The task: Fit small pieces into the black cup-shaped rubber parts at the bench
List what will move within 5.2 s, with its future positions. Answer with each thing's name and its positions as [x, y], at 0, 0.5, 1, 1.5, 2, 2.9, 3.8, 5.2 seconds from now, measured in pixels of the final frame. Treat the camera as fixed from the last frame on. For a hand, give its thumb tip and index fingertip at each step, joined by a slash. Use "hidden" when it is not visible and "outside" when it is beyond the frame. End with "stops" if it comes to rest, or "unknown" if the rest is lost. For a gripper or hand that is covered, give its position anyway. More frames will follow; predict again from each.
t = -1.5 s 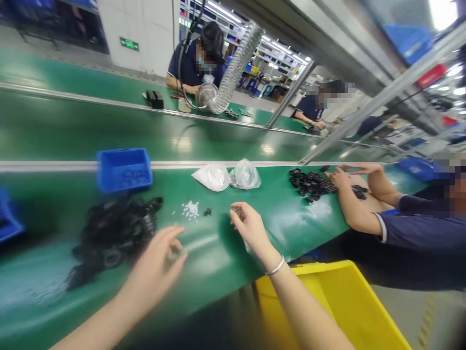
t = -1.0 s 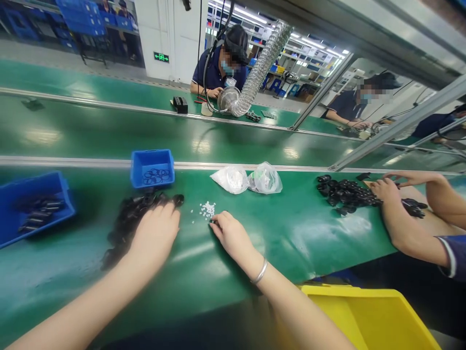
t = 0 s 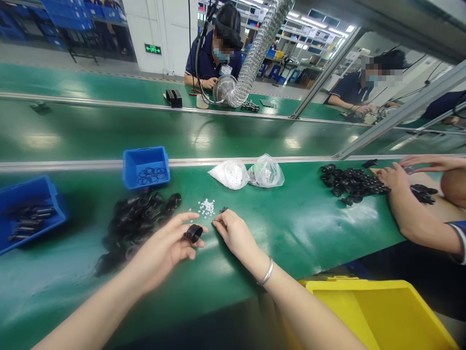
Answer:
black cup-shaped rubber part: [194, 233] [198, 246] [196, 241] [195, 241] [201, 244] [198, 242] [198, 242] [300, 199]
left hand: [190, 224]/[199, 218] [201, 237]/[208, 239] [206, 247]/[206, 237] [198, 251]/[202, 235] [203, 251]/[207, 240] [204, 249]/[205, 237] [201, 252]/[205, 238] [202, 254]/[203, 233]
right hand: [217, 222]/[216, 226] [216, 223]/[215, 226] [215, 222]/[214, 226] [202, 246]/[197, 246] [212, 234]/[209, 238] [204, 241]/[201, 242] [207, 256]/[195, 244] [281, 209]/[297, 199]

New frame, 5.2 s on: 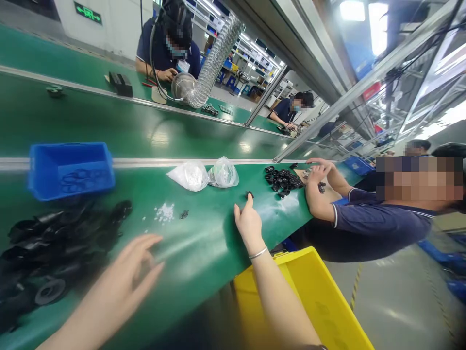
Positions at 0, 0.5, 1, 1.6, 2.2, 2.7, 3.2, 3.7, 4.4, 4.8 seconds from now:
black cup-shaped rubber part: hidden hidden hidden [145, 295] [154, 277] [145, 262] [143, 259] [149, 257] stops
left hand: [158, 266]/[159, 242] [104, 253]/[106, 256] [99, 251]/[102, 252] [150, 306]/[164, 294] [167, 284]/[171, 269] [156, 265]/[161, 252] [150, 266]/[157, 250] [147, 268]/[160, 246] [156, 264]/[162, 247] [156, 264]/[163, 248]
right hand: [236, 205]/[248, 195] [194, 225]/[191, 224] [144, 234]/[144, 235] [162, 244]/[156, 243] [166, 239]/[169, 243] [167, 241]/[168, 245] [163, 243]/[161, 248] [156, 264]/[145, 263] [188, 219]/[186, 223] [183, 218]/[182, 221]

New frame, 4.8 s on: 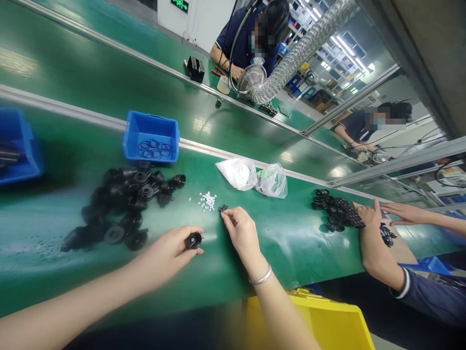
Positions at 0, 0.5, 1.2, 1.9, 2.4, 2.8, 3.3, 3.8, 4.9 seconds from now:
black cup-shaped rubber part: [194, 240] [190, 238] [190, 236] [190, 236] [190, 238] [192, 240] [204, 245] hidden hidden
left hand: [198, 249]/[204, 235] [197, 248]/[203, 239] [193, 248]/[201, 234] [193, 246]/[200, 233] [198, 248]/[202, 234] [200, 236]/[204, 235] [202, 247]/[205, 227] [139, 233]/[153, 227] [190, 217]/[192, 232]
right hand: [226, 214]/[224, 216] [197, 240]/[193, 241] [197, 253]/[187, 242] [200, 254]/[187, 237] [206, 249]/[194, 236] [217, 239]/[210, 225] [206, 249]/[207, 230] [257, 215]/[261, 205] [207, 220]/[206, 222]

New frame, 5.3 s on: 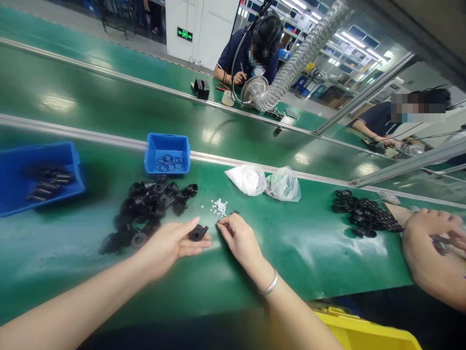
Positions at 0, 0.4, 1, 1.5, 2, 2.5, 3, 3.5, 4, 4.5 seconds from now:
black cup-shaped rubber part: [197, 232] [193, 235] [193, 241] [202, 238] [203, 240] [204, 240] [207, 247] [206, 243] [204, 243] [202, 239]
left hand: [202, 219]/[204, 232] [201, 222]/[205, 231] [207, 246]/[207, 238] [213, 248]/[215, 230] [204, 251]/[214, 232] [208, 251]/[214, 232] [214, 256]/[216, 237] [213, 255]/[215, 238] [208, 256]/[215, 236] [206, 253]/[213, 231]
right hand: [222, 226]/[220, 227] [224, 224]/[220, 226] [224, 226]/[221, 228] [222, 233]/[219, 235] [209, 251]/[202, 245] [215, 247]/[207, 244] [236, 221]/[233, 221] [223, 239]/[218, 238] [211, 250]/[205, 244] [210, 257]/[200, 237]

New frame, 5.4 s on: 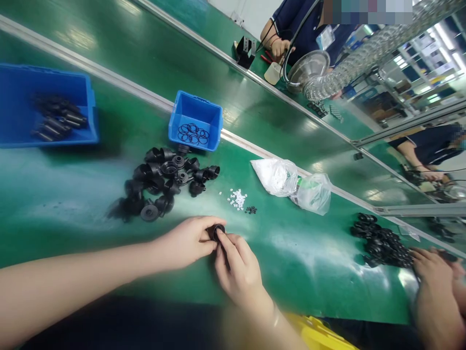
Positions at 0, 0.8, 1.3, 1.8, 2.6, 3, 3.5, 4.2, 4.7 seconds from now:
black cup-shaped rubber part: [216, 231] [223, 236] [251, 243] hidden hidden hidden hidden hidden hidden
black cup-shaped rubber part: [212, 172] [212, 172] [212, 172] hidden hidden [213, 231] [216, 224] [212, 223] [214, 230]
left hand: [218, 246]/[228, 227] [225, 236]/[235, 229] unknown
right hand: [222, 253]/[219, 231] [230, 251]/[233, 225] [247, 251]/[255, 233] [323, 245]/[328, 239] [258, 221]/[254, 219] [225, 198]/[226, 198] [232, 227]/[227, 225] stops

